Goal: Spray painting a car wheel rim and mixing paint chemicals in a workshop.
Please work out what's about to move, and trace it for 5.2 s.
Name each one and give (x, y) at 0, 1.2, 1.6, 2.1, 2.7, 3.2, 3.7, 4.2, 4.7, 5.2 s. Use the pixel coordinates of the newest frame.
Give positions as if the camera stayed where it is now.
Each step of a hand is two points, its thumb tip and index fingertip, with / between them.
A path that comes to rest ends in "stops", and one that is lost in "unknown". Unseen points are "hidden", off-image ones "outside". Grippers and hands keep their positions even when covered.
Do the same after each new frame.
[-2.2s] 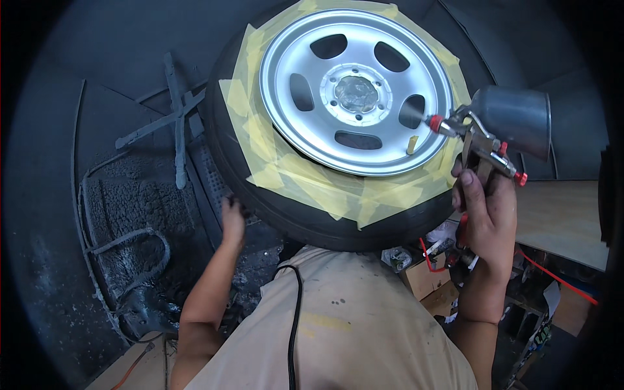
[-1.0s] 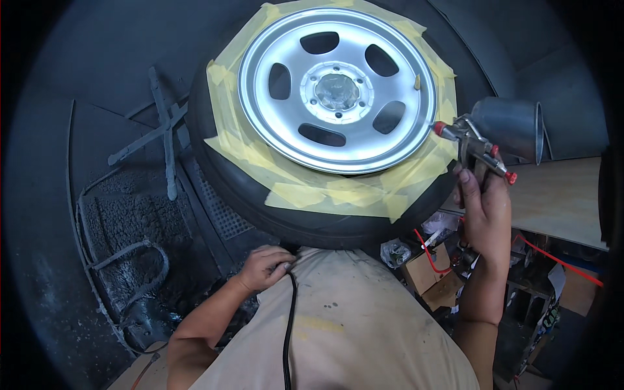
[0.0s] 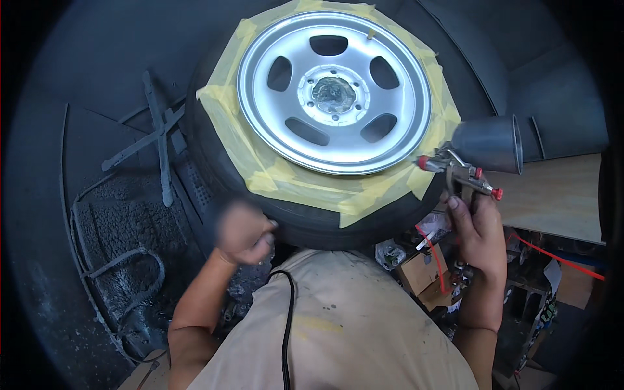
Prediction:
silver wheel with masked tire: (331, 101) (180, 45) (151, 38) (139, 23) (122, 24) (121, 33) (111, 31) (107, 29) (107, 29) (100, 29)
metal spray gun with cup: (468, 159) (277, 36) outside outside outside outside (136, 7) (135, 4) (125, 12) (123, 10)
left hand: (269, 235)/(274, 227) (169, 154)/(170, 151) (160, 159)/(162, 154) (136, 118)/(138, 116) (113, 88)/(115, 86) (113, 89)/(114, 87) (112, 87)/(112, 86) (99, 75)/(101, 73) (105, 76)/(106, 75) (96, 71)/(97, 69)
right hand: (455, 199)/(450, 199) (263, 70)/(264, 75) (233, 15)/(237, 19) (188, 14)/(193, 19) (147, 22)/(150, 25) (162, 9)/(167, 11) (129, 24)/(132, 26) (128, 20)/(131, 22) (119, 27)/(120, 28) (117, 23)/(120, 23)

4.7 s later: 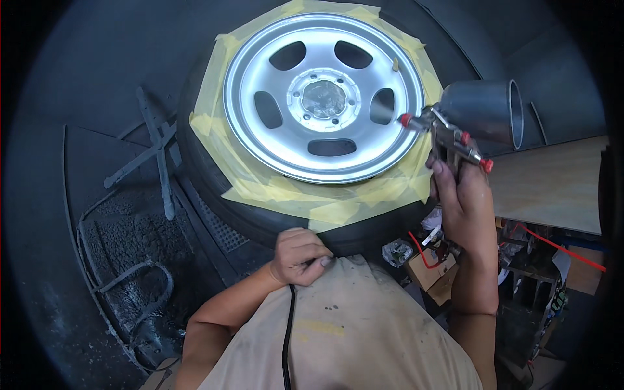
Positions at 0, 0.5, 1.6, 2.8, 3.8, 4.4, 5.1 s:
silver wheel with masked tire: (322, 107) (273, 84) (229, 57) (118, 232) stops
metal spray gun with cup: (458, 127) (392, 63) outside (182, 275) (107, 305) (111, 319) (115, 336)
left hand: (325, 256)/(328, 254) (225, 208)/(228, 204) (215, 198)/(215, 196) (285, 316)/(283, 310) (300, 369)/(300, 366) (281, 370)/(283, 367) outside
right hand: (437, 171)/(433, 172) (387, 118)/(393, 121) (341, 44)/(351, 48) (228, 272)/(213, 262) (104, 314)/(104, 309) (123, 323)/(118, 311) (204, 371)/(200, 368)

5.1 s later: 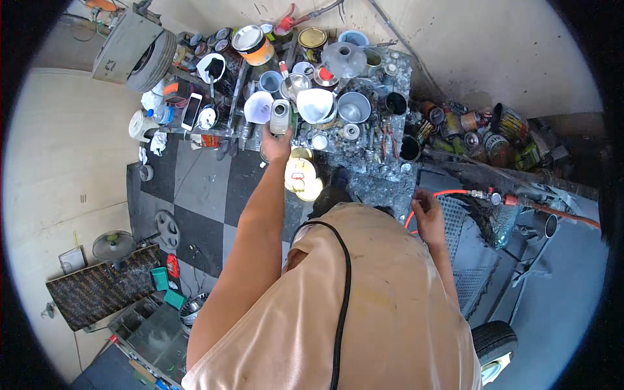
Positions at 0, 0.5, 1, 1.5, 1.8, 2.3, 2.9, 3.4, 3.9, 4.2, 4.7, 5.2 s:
green rectangular tin: (281, 117) (314, 136) (438, 190) (461, 241) (514, 273) (547, 291) (553, 266) (555, 262) (555, 267) (538, 264) (341, 160) (283, 125)
white paper cone strainer: (258, 107) (258, 107) (258, 107) (272, 109) (456, 185) (562, 231) (558, 229) (557, 226) stops
left hand: (290, 131)/(270, 123) (317, 164)/(298, 140) (314, 156)/(312, 145) (263, 127)/(259, 121) (417, 189)/(429, 186) (549, 224)/(552, 223) (547, 221)/(548, 220) (545, 220)/(545, 218) (526, 247)/(531, 245) (493, 263)/(511, 245) (341, 187)/(329, 154) (295, 141)/(279, 131)
right hand: (412, 202)/(414, 190) (366, 185)/(373, 150) (415, 209)/(465, 186) (435, 253)/(483, 248) (480, 276)/(524, 264) (527, 299)/(561, 279) (540, 272)/(567, 240) (542, 269)/(567, 235) (549, 270)/(567, 240) (531, 278)/(555, 239) (380, 199)/(388, 158) (381, 208)/(386, 189)

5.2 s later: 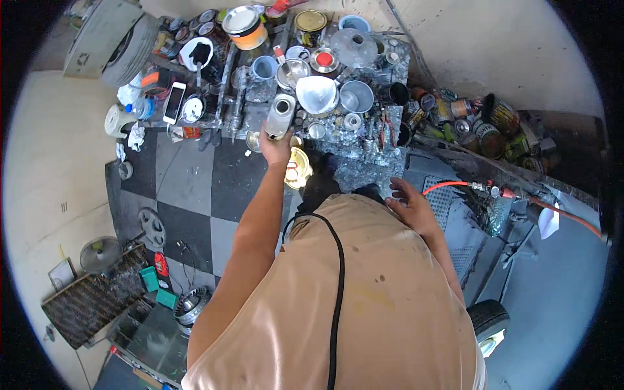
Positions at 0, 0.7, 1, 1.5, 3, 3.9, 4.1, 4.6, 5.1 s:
small round metal can: (352, 122) (346, 122) (348, 129) (499, 236) (550, 245) (360, 139) (354, 126) stops
large paint can with gold lid: (296, 168) (296, 168) (296, 168) (296, 168) (296, 168) (296, 168) (296, 168) (291, 167) (318, 180)
left hand: (290, 132)/(271, 121) (340, 135)/(330, 120) (334, 133)/(328, 116) (449, 223)/(464, 201) (380, 210)/(386, 194) (297, 197)/(291, 194) (295, 191)/(290, 190) (292, 170)/(293, 168) (313, 184)/(312, 182)
right hand: (390, 204)/(392, 183) (402, 219)/(411, 203) (406, 217)/(414, 204) (440, 222)/(462, 204) (541, 243)/(547, 240) (357, 151)/(362, 132) (350, 141)/(359, 122) (358, 185)/(367, 167) (372, 243)/(376, 236)

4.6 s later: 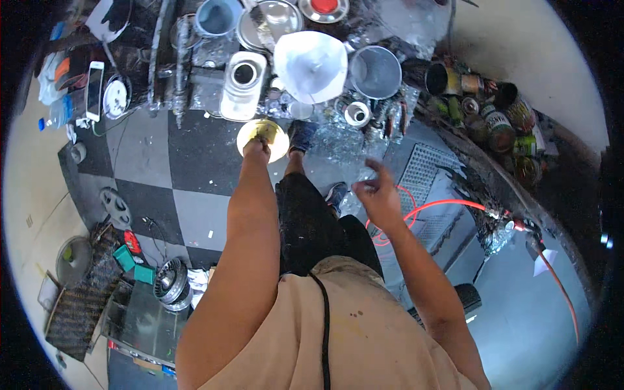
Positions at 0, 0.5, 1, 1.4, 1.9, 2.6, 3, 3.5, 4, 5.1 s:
large paint can with gold lid: (262, 141) (294, 167) (409, 292) (455, 325) (509, 333) (532, 317) (513, 324) (460, 330) (332, 217) (272, 154)
left hand: (263, 135)/(264, 131) (291, 162)/(290, 158) (388, 270)/(389, 263) (446, 326)/(455, 318) (507, 336)/(517, 326) (534, 315)/(539, 303) (515, 323)/(518, 311) (452, 305)/(453, 292) (336, 204)/(324, 196) (363, 162)/(359, 149)
right hand: (357, 188)/(370, 162) (361, 239)/(365, 228) (384, 259)/(378, 254) (423, 295)/(422, 288) (479, 323)/(479, 317) (497, 333)/(498, 328) (476, 315)/(476, 310) (430, 278)/(428, 273) (372, 263)/(372, 256) (366, 267)/(367, 261)

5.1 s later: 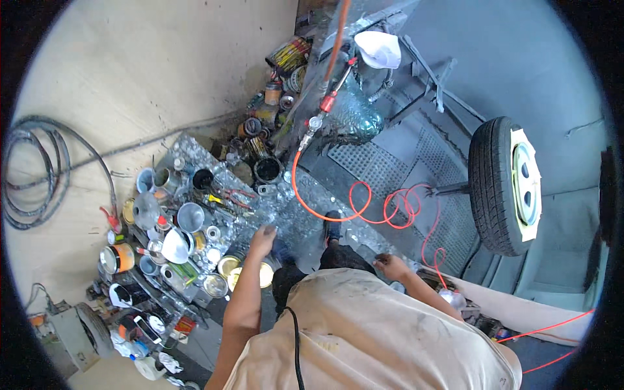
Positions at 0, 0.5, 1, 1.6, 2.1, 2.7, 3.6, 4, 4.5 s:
metal spray gun with cup: (349, 70) (343, 75) (389, 80) (390, 121) (315, 199) (302, 225) (296, 222) (292, 210) (287, 213)
white paper cone strainer: (378, 49) (376, 50) (423, 56) (426, 96) (322, 172) (291, 201) (270, 225) (269, 208) (268, 217)
left hand: (274, 231)/(269, 228) (302, 134)/(299, 128) (356, 146)/(345, 140) (359, 211)/(354, 201) (247, 274)/(244, 273) (238, 253)/(233, 243) (264, 226)/(266, 221) (253, 221)/(254, 213) (249, 226)/(251, 220)
right hand: (375, 263)/(378, 257) (394, 190)/(393, 190) (369, 92)/(372, 94) (378, 140)/(376, 132) (331, 220)/(327, 211) (317, 234)/(316, 227) (311, 231)/(303, 219) (309, 229)/(297, 217) (302, 229)/(290, 216)

